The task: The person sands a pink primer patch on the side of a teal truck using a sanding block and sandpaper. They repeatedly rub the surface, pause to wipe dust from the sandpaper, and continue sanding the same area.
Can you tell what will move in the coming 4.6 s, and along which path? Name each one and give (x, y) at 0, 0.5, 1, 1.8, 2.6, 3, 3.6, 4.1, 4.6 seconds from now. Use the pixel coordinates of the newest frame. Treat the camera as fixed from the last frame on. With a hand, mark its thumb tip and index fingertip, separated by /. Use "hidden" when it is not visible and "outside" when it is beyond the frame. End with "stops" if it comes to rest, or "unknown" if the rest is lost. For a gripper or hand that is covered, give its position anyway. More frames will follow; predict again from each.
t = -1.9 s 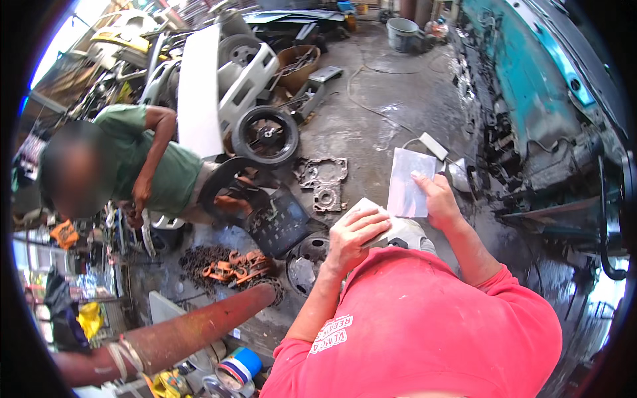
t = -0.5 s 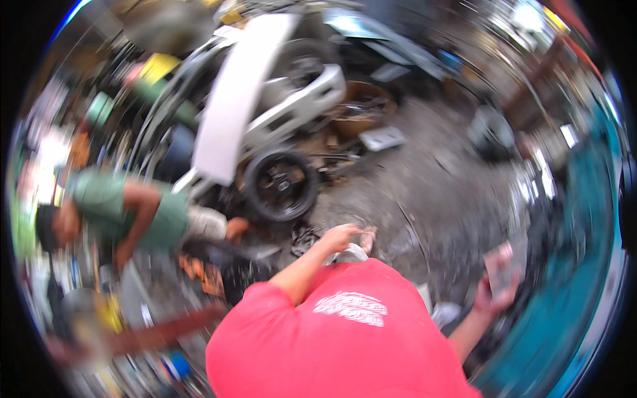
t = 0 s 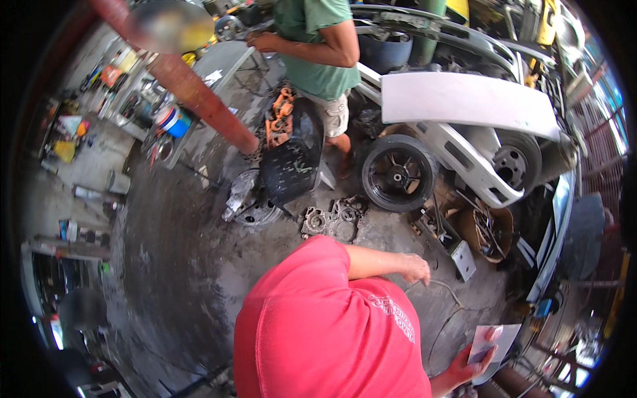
larger metal putty plate with pink filler: (493, 350) (509, 310) (514, 289) (456, 214) (487, 273) (505, 307) (524, 341) (536, 366) (561, 364)
smaller metal filler spreader: (386, 270) (399, 255) (402, 263) (344, 223) (381, 233) (487, 248) (521, 311) (541, 335) (563, 354)
left hand: (415, 280)/(426, 285) (394, 261)/(409, 256) (395, 270)/(409, 268) (343, 230)/(354, 226) (378, 242)/(392, 238) (474, 252)/(498, 248) (514, 315)/(519, 321) (542, 327)/(544, 338) (560, 354)/(563, 358)
right hand: (475, 349)/(494, 347) (515, 317)/(511, 307) (520, 296)/(516, 284) (469, 217)/(462, 207) (491, 282)/(490, 268) (517, 313)/(510, 307) (526, 345)/(525, 339) (535, 372)/(537, 365) (562, 363)/(561, 360)

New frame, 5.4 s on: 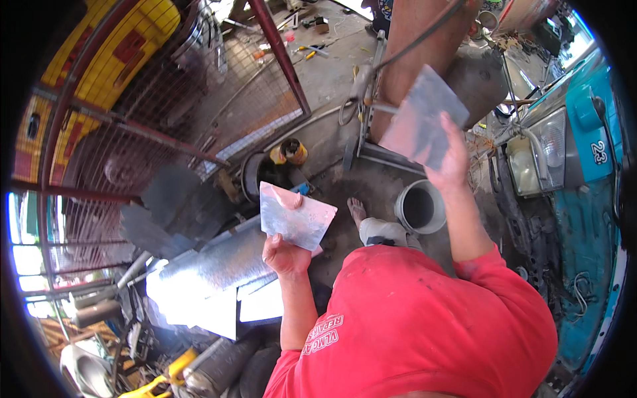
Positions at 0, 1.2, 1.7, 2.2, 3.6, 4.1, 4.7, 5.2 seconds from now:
larger metal putty plate with pink filler: (425, 117) (359, 51) (365, 7) outside (512, 9) (542, 14) hidden hidden
smaller metal filler spreader: (295, 216) outside outside outside outside (533, 6) (553, 31) (567, 40)
left hand: (274, 241)/(277, 207) outside outside outside outside (528, 5)/(534, 5) (551, 27)/(554, 33) (566, 39)/(568, 41)
right hand: (445, 118)/(430, 109) (354, 56)/(359, 49) (363, 6)/(363, 9) outside (515, 8)/(517, 12) (539, 11)/(542, 15) unknown

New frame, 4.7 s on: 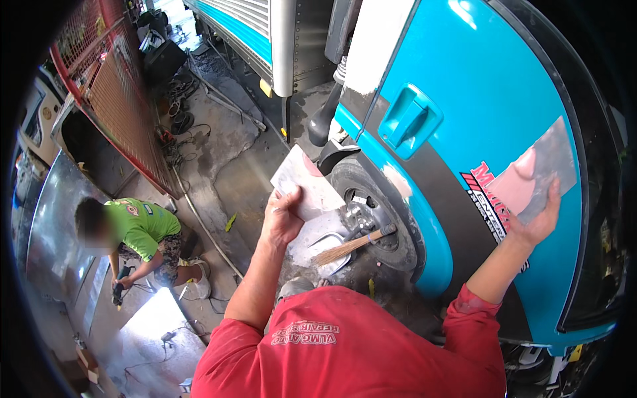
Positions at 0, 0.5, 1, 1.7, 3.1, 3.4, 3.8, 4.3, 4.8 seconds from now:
larger metal putty plate with pink filler: (532, 173) (491, 9) outside outside outside outside outside outside outside
smaller metal filler spreader: (306, 184) (301, 96) (324, 72) (348, 29) (360, 22) (351, 17) (358, 22) (365, 11) (338, 17)
left hand: (297, 191)/(300, 172) (298, 102)/(297, 90) (318, 76)/(323, 74) (336, 41)/(342, 33) (352, 39)/(356, 19) (340, 33)/(345, 20) (345, 33)/(353, 22) (356, 22)/(359, 8) (334, 16)/(336, 17)
right hand: (556, 186)/(547, 161) (515, 4)/outside outside outside outside outside outside outside outside

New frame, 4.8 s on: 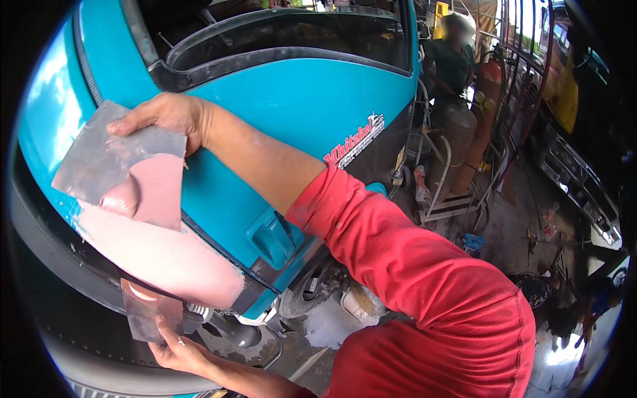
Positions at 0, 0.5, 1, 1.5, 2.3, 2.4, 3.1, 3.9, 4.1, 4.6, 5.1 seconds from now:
larger metal putty plate with pink filler: (124, 167) (120, 177) (182, 141) (146, 146) (540, 167) (540, 167) (537, 245) (552, 185) (556, 178) (540, 181) (478, 272)
smaller metal filler spreader: (151, 311) (154, 310) (163, 314) (140, 309) (396, 234) (405, 232) (391, 291) (405, 284) (413, 272) (439, 253) (412, 273)
left hand: (154, 317)/(149, 314) (158, 313)/(151, 310) (174, 322)/(165, 320) (154, 317)/(143, 310) (393, 245)/(388, 234) (402, 242)/(398, 231) (385, 298)/(386, 285) (401, 291)/(400, 279) (409, 280)/(408, 269) (437, 261)/(434, 250) (409, 282)/(407, 270)
right hand: (113, 129)/(108, 146) (105, 143)/(104, 162) (144, 92)/(118, 106) (136, 102)/(120, 127) (551, 165)/(546, 146) (552, 164)/(546, 144) (554, 241)/(553, 210) (565, 182)/(559, 155) (569, 171)/(565, 146) (549, 176)/(537, 165) (485, 268)/(474, 262)

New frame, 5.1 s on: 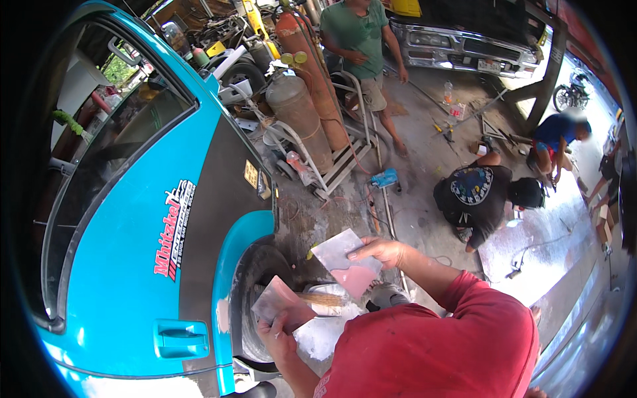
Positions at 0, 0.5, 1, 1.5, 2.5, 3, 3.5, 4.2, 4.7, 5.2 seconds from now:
larger metal putty plate with pink filler: (347, 264) (346, 316) (302, 320) (309, 313) (298, 313) (300, 306) (314, 306) stops
smaller metal filler spreader: (283, 305) (261, 361) outside outside outside outside outside outside outside outside
left hand: (284, 315)/(276, 306) (266, 368)/(257, 363) outside outside outside outside outside outside outside outside
right hand: (350, 258)/(338, 254) (349, 316)/(337, 307) (301, 317)/(291, 313) (310, 311)/(299, 305) (298, 311)/(287, 306) (299, 303)/(289, 297) (314, 304)/(302, 298) stops

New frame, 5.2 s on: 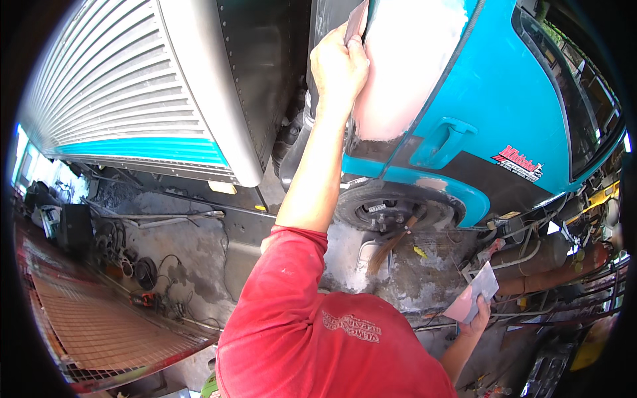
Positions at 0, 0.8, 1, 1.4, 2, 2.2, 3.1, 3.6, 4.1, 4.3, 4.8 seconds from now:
larger metal putty plate with pink filler: (473, 295) (474, 296) (475, 298) (478, 301) (475, 294) (472, 293) (469, 260) (453, 194) (432, 153) (450, 201) (488, 373)
smaller metal filler spreader: (356, 22) (375, 24) (373, 22) (395, 7) (388, 4) (416, 41) (410, 113) (371, 218) (328, 288) (327, 281) (363, 259)
teal truck cab door: (510, 102) (510, 102) (510, 102) (510, 102) (510, 102) (510, 102) (510, 102) (510, 102) (510, 102) (489, 104) (551, 263)
left hand: (355, 43)/(354, 29) (371, 39)/(366, 24) (373, 41)/(372, 26) (398, 17)/outside (393, 23)/(390, 10) (412, 55)/(410, 46) (404, 117)/(420, 97) (368, 228)/(378, 215) (328, 292)/(332, 286) (327, 285)/(331, 283) (359, 261)/(367, 261)
right hand: (482, 297)/(479, 283) (483, 299)/(480, 285) (483, 302)/(482, 287) (485, 307)/(485, 291) (481, 299)/(481, 283) (479, 298)/(478, 283) (480, 261)/(471, 253) (466, 189)/(455, 187) (445, 148)/(434, 149) (460, 202)/(451, 209) (493, 377)/(503, 358)

